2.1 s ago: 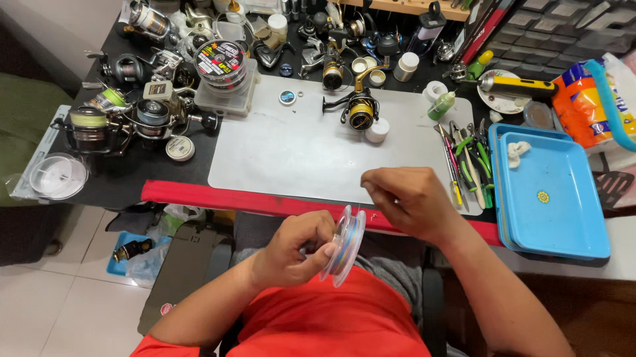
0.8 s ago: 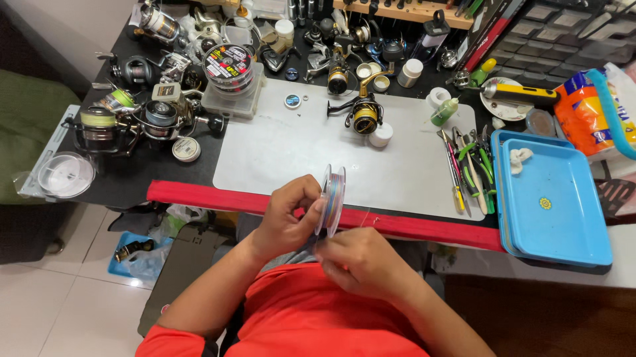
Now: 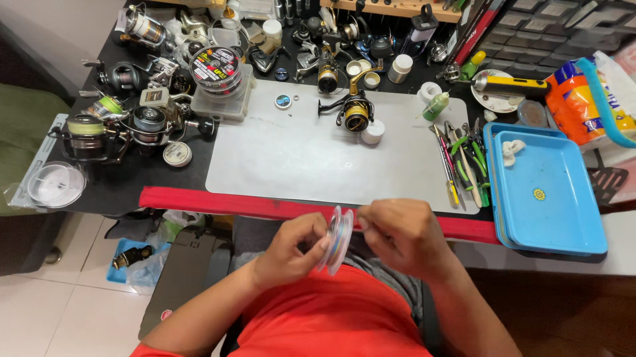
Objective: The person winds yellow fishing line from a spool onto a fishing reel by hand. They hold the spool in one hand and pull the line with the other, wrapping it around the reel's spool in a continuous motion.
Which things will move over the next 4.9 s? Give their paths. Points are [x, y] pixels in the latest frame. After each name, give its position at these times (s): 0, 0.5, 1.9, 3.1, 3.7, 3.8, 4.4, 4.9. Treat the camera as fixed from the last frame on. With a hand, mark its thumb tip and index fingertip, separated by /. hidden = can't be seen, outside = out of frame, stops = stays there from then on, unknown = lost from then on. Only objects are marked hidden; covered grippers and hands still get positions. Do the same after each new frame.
clear plastic line spool: [337, 240] [333, 232] [326, 226] [333, 232] [341, 267] [331, 270] [327, 234] [326, 264]
thin fishing line strand: [356, 214] [346, 237] hidden [346, 248] [362, 224] [346, 225] [361, 213] hidden
left hand: [329, 238]/[320, 247] [325, 229]/[318, 238] [311, 230]/[302, 235] [326, 231]/[319, 236] [330, 265]/[316, 270] [316, 274]/[312, 273] [315, 236]/[307, 242] [310, 267]/[308, 267]
right hand: [365, 220]/[363, 223] [351, 245]/[345, 242] [321, 261]/[321, 264] [360, 253]/[354, 255] [369, 222]/[365, 222] [351, 225]/[347, 221] [332, 251]/[331, 254] [331, 246]/[335, 245]

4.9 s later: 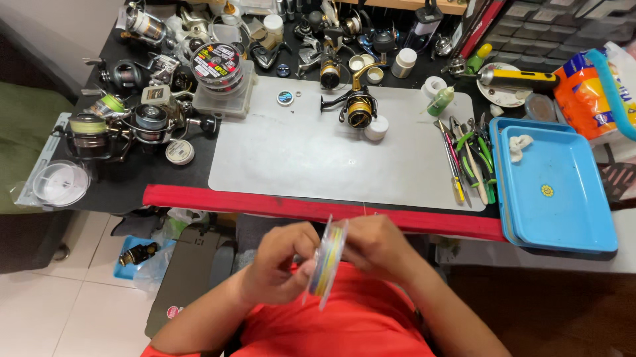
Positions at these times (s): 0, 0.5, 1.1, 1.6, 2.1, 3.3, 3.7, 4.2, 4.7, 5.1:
clear plastic line spool: [326, 263] [332, 269] [329, 241] [325, 238] [330, 237] [343, 269] [340, 248] [339, 258] [340, 266] [331, 233]
thin fishing line strand: hidden hidden hidden hidden [357, 222] [359, 227] [353, 245] [353, 233] [357, 226] [337, 261]
left hand: [310, 266]/[308, 266] [318, 273]/[314, 272] [315, 246]/[310, 247] [314, 243]/[306, 245] [319, 242]/[308, 246] [333, 268]/[323, 273] [332, 248]/[322, 254] [331, 256]/[317, 263] [330, 265]/[319, 270] [322, 234]/[314, 239]
right hand: [332, 244]/[336, 243] [343, 235]/[340, 229] [324, 266]/[311, 254] [319, 261]/[306, 250] [323, 271]/[330, 276] [367, 225]/[364, 228] [363, 255]/[355, 250] [360, 246]/[356, 241] [362, 226]/[360, 221] [350, 273]/[343, 272]

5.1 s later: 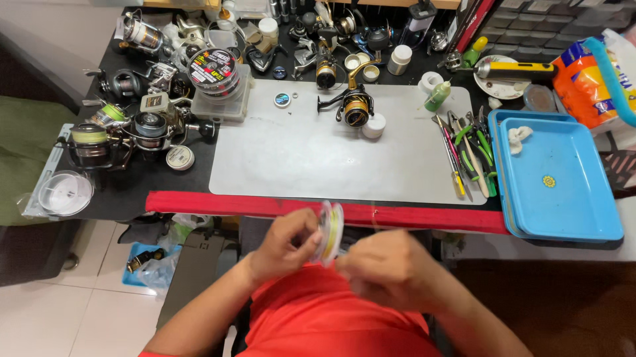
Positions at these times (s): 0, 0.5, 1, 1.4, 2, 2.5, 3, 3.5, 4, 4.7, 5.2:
clear plastic line spool: [329, 233] [339, 245] [334, 251] [326, 221] [338, 255] [342, 258] [332, 251] [336, 263] [342, 276] [315, 239] [317, 227]
thin fishing line strand: [335, 260] [343, 251] [351, 242] [318, 275] [355, 225] [360, 224] [350, 221] [355, 224] stops
left hand: [320, 234]/[313, 240] [332, 246]/[321, 251] [325, 251]/[315, 256] [316, 223]/[304, 232] [331, 253]/[320, 259] [332, 258]/[322, 264] [323, 249]/[314, 258] [326, 262]/[315, 269] [331, 276]/[318, 279] [302, 243]/[295, 246] [306, 229]/[295, 236]
right hand: [348, 272]/[341, 271] [358, 265]/[352, 263] [363, 252]/[356, 252] [331, 298]/[333, 299] [362, 238]/[359, 231] [368, 226]/[363, 229] [358, 229]/[353, 228] [362, 223]/[357, 222] [365, 220]/[362, 221] [321, 277]/[331, 281] [323, 285]/[332, 289]

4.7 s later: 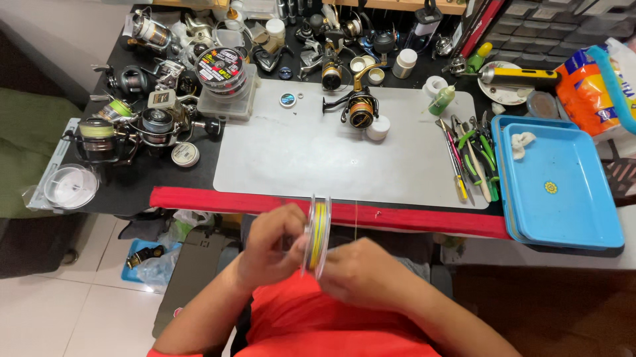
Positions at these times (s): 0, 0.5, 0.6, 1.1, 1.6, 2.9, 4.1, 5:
clear plastic line spool: [317, 236] [319, 225] [328, 220] [335, 233] [337, 244] [318, 223] [354, 270] [348, 250]
thin fishing line strand: [356, 222] [358, 225] [378, 223] [383, 221] [354, 242] [353, 234] [371, 226] [365, 249]
left hand: [305, 240]/[297, 243] [309, 227]/[298, 233] [320, 225]/[309, 231] [326, 235]/[316, 240] [329, 245]/[318, 249] [307, 225]/[297, 233] [344, 270]/[332, 272] [340, 250]/[330, 256]
right hand: [322, 276]/[331, 279] [323, 283]/[333, 287] [347, 273]/[341, 272] [354, 269]/[349, 268] [364, 256]/[357, 254] [325, 291]/[329, 294] [378, 223]/[373, 224] [374, 261]/[368, 259]

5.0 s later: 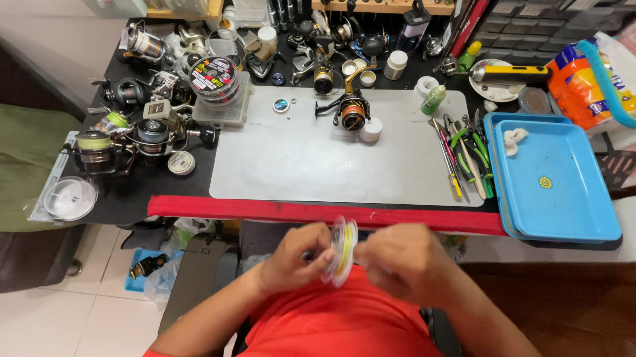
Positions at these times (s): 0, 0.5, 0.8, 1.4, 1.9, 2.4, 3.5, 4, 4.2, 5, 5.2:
clear plastic line spool: [341, 252] [342, 248] [330, 217] [331, 221] [335, 228] [341, 233] [341, 275] [331, 275] [329, 221] [328, 272] [325, 220]
thin fishing line strand: [356, 250] [361, 245] [323, 266] [339, 259] [338, 259] [340, 261] [354, 215] [342, 224] [361, 230] [333, 227] [319, 266]
left hand: [333, 252]/[324, 258] [335, 250]/[326, 255] [322, 226]/[312, 231] [322, 223]/[312, 232] [326, 229]/[316, 237] [332, 236]/[321, 243] [328, 277]/[319, 278] [317, 281]/[316, 278] [320, 227]/[313, 234] [316, 279]/[310, 275] [316, 220]/[308, 229]
right hand: [365, 261]/[360, 260] [373, 255]/[364, 250] [335, 281]/[341, 281] [346, 274]/[342, 269] [343, 271]/[340, 269] [349, 280]/[345, 282] [362, 205]/[359, 203] [349, 221]/[344, 215] [328, 282]/[327, 281] [336, 236]/[334, 230] [323, 288]/[324, 290]

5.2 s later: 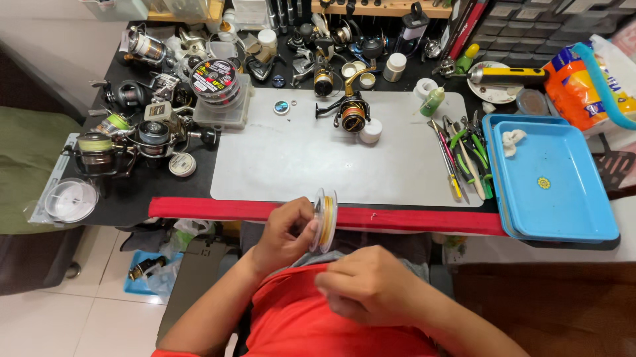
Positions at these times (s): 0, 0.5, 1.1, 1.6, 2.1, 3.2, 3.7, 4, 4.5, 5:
clear plastic line spool: [325, 220] [323, 230] [341, 260] [340, 263] [342, 266] [333, 270] [345, 259] [352, 210] [351, 231] [352, 234]
thin fishing line strand: [320, 266] [321, 270] [357, 226] [354, 227] [355, 227] [341, 225] [352, 209] [358, 235] [367, 217] [377, 211]
left hand: [316, 221]/[308, 230] [315, 231]/[306, 239] [331, 261]/[321, 266] [331, 263]/[322, 271] [333, 265]/[321, 272] [320, 275]/[313, 273] [331, 265]/[328, 262] [346, 211]/[335, 216] [346, 231]/[333, 235] [346, 236]/[336, 237]
right hand: [324, 288]/[325, 290] [321, 291]/[328, 292] [367, 231]/[359, 230] [362, 236]/[358, 232] [362, 229]/[358, 230] [348, 228]/[344, 222] [359, 207]/[355, 205] [363, 245]/[360, 246] [370, 225]/[365, 228] [382, 215]/[372, 215]

